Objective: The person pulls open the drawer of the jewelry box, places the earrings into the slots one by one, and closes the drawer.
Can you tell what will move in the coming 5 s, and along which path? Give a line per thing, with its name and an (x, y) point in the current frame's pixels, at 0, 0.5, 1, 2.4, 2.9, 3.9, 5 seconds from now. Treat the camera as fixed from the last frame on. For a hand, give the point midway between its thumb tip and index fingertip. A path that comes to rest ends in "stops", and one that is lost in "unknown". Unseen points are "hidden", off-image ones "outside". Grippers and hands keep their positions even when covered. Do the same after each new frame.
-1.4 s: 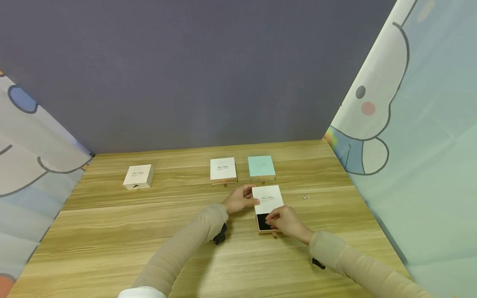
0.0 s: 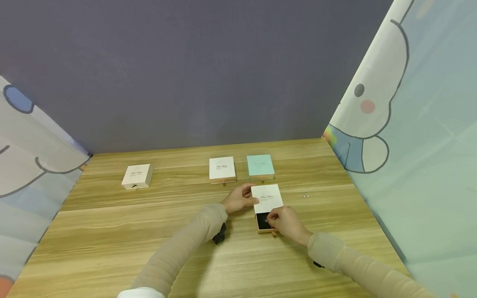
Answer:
right hand: (268, 226) (268, 225) (266, 226) (268, 225) (269, 226) (287, 204) (295, 186)

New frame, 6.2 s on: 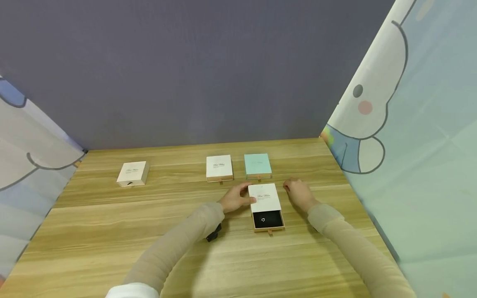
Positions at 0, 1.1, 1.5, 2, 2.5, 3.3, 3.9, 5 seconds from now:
silver heart earring: (285, 188) (285, 192) (283, 194) (278, 197) (276, 205) (274, 215) (271, 219) (271, 218)
right hand: (286, 190) (287, 196) (284, 197) (279, 202) (277, 208) (276, 219) (273, 223) (272, 223)

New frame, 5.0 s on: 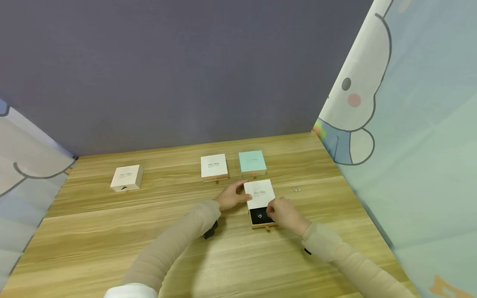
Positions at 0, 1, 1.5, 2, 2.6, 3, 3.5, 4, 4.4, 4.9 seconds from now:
right hand: (270, 219) (267, 236) (266, 235) (266, 233) (264, 226) (263, 220) (262, 218) (261, 221) (242, 217) (231, 226)

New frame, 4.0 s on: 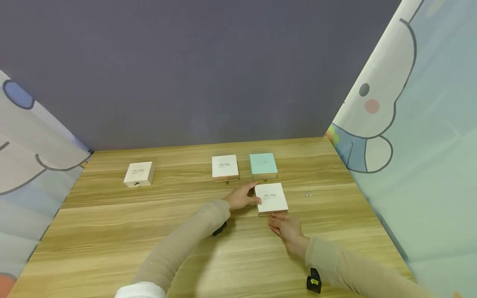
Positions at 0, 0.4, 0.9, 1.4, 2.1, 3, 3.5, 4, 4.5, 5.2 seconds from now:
cream drawer jewelry box with black pull tab: (139, 174) (139, 174) (139, 174) (140, 175) (143, 178) (166, 191) (182, 197) (193, 200) (216, 202) (228, 202)
left hand: (261, 193) (237, 203) (155, 193) (122, 168) (129, 172) (154, 187) (172, 192) (184, 195) (207, 198) (220, 198)
right hand: (270, 224) (252, 219) (241, 228) (243, 235) (238, 241) (209, 224) (189, 199) (201, 202) (225, 205) (238, 204)

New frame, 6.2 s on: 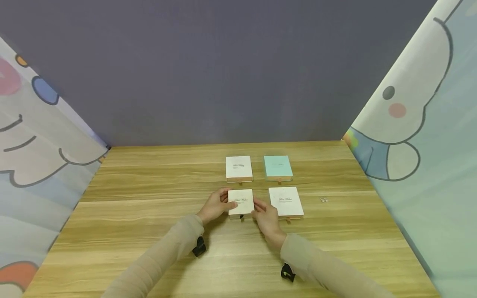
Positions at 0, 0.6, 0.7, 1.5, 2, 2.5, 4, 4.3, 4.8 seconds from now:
right hand: (252, 209) (241, 223) (237, 221) (238, 225) (238, 225) (237, 226) (238, 240) stops

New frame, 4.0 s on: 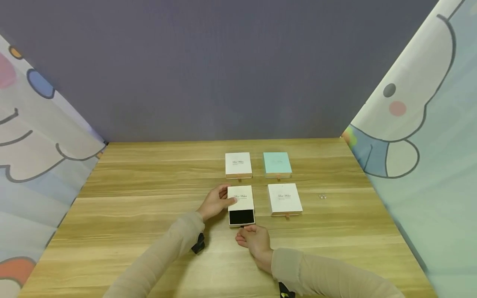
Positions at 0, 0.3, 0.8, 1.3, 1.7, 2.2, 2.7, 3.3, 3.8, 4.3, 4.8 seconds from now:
right hand: (238, 236) (238, 238) (237, 239) (240, 242) (253, 243) (302, 196) (331, 191) (327, 196) (328, 197) (331, 198) (327, 188)

